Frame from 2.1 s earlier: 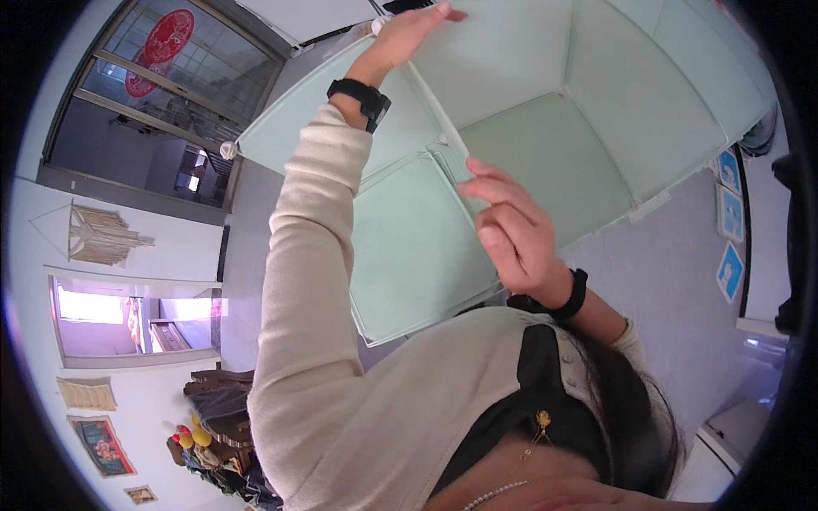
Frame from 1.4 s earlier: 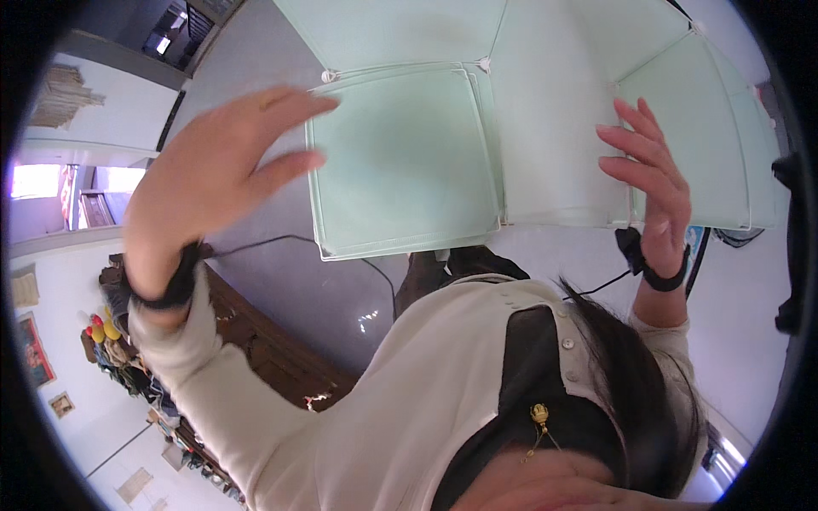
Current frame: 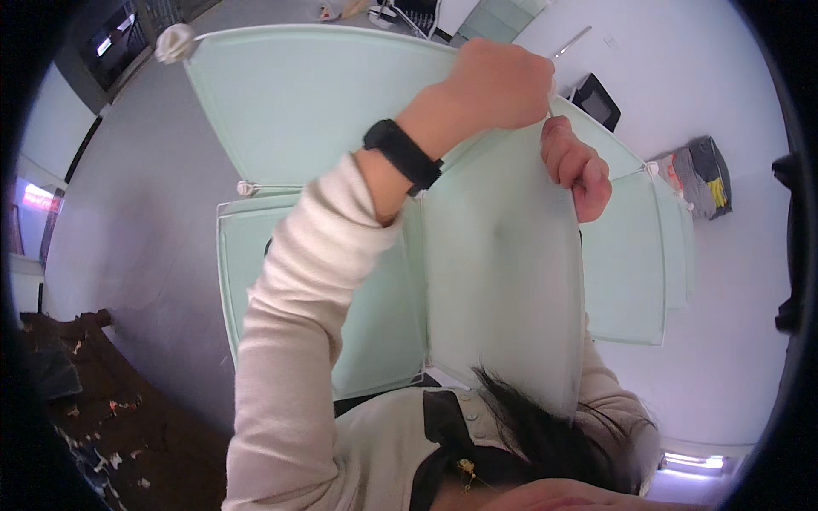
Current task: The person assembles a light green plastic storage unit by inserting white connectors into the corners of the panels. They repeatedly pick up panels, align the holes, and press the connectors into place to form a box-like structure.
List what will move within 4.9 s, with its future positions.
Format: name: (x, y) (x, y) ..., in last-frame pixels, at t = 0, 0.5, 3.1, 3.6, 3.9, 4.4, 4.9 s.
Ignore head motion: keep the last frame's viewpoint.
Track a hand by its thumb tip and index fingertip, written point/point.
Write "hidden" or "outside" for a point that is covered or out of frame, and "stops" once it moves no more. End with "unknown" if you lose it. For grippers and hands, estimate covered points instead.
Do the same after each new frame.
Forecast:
light green plastic divider panel: (505, 268) (503, 263) (510, 354) (495, 293) stops
right hand: (586, 174)/(571, 183) (577, 167)/(559, 178) (580, 443)/(556, 396) (614, 406)/(608, 375) (543, 430)/(529, 404) (473, 425)/(492, 424) (517, 414)/(528, 411)

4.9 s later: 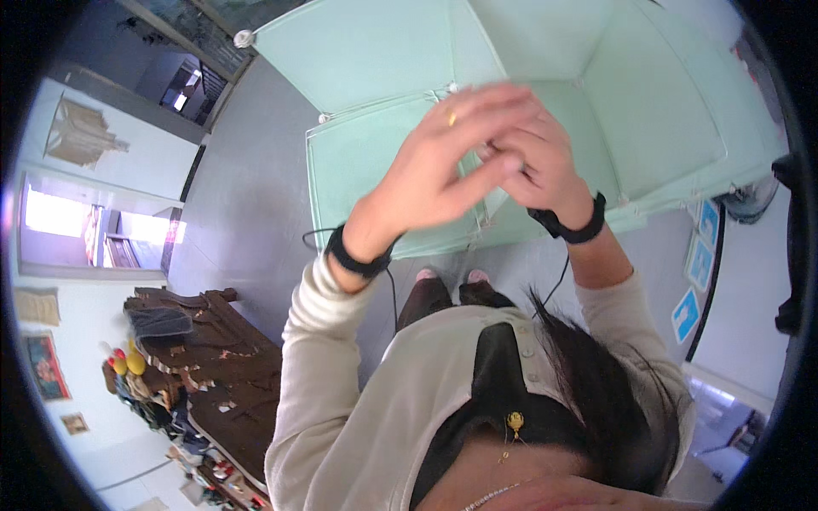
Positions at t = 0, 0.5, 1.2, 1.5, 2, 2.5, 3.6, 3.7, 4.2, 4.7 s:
light green plastic divider panel: (481, 61) (481, 61) (481, 61) (481, 61) (481, 61) (481, 61) (498, 94) (496, 99) (490, 82) (486, 87)
left hand: (508, 161)/(530, 119) (256, 288)/(259, 269) (206, 208)/(212, 203) (221, 125)/(228, 122) (322, 16)/(331, 21) outside (426, 8)/(435, 5) (420, 8)/(433, 6) outside outside/(433, 2)
right hand: (486, 158)/(489, 147) (431, 275)/(428, 278) (238, 244)/(249, 246) (246, 168)/(256, 173) (306, 102)/(309, 112) (338, 28)/(342, 32) (561, 270)/(541, 286) (559, 283)/(549, 293) (542, 269)/(527, 260) (536, 260)/(538, 272)

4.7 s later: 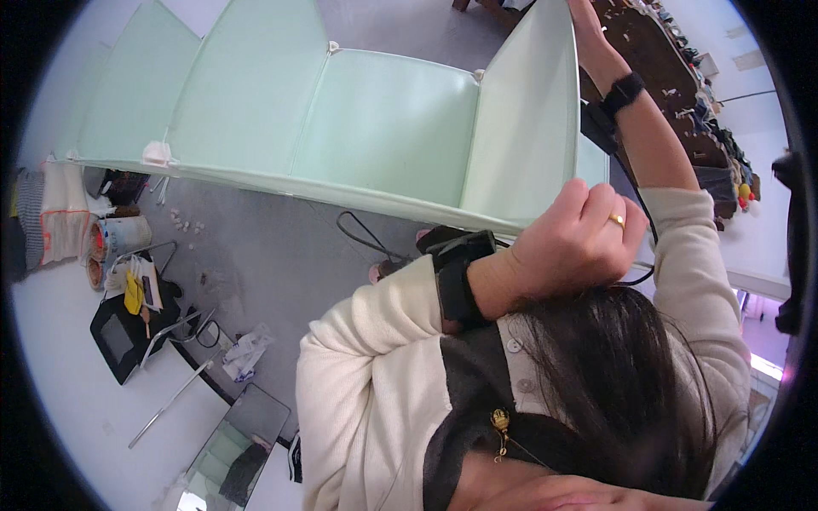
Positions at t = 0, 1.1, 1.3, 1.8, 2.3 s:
light green plastic divider panel: (527, 121) (480, 136) (483, 138) (525, 152) (525, 152)
left hand: (621, 217)/(600, 217) (647, 241)/(658, 179) (642, 245)/(656, 194) (637, 253)/(662, 230) (572, 154)/(577, 142)
right hand: outside (506, 150)/(509, 154) (514, 150)/(517, 158) (668, 165)/(646, 143) (653, 329)/(651, 322)

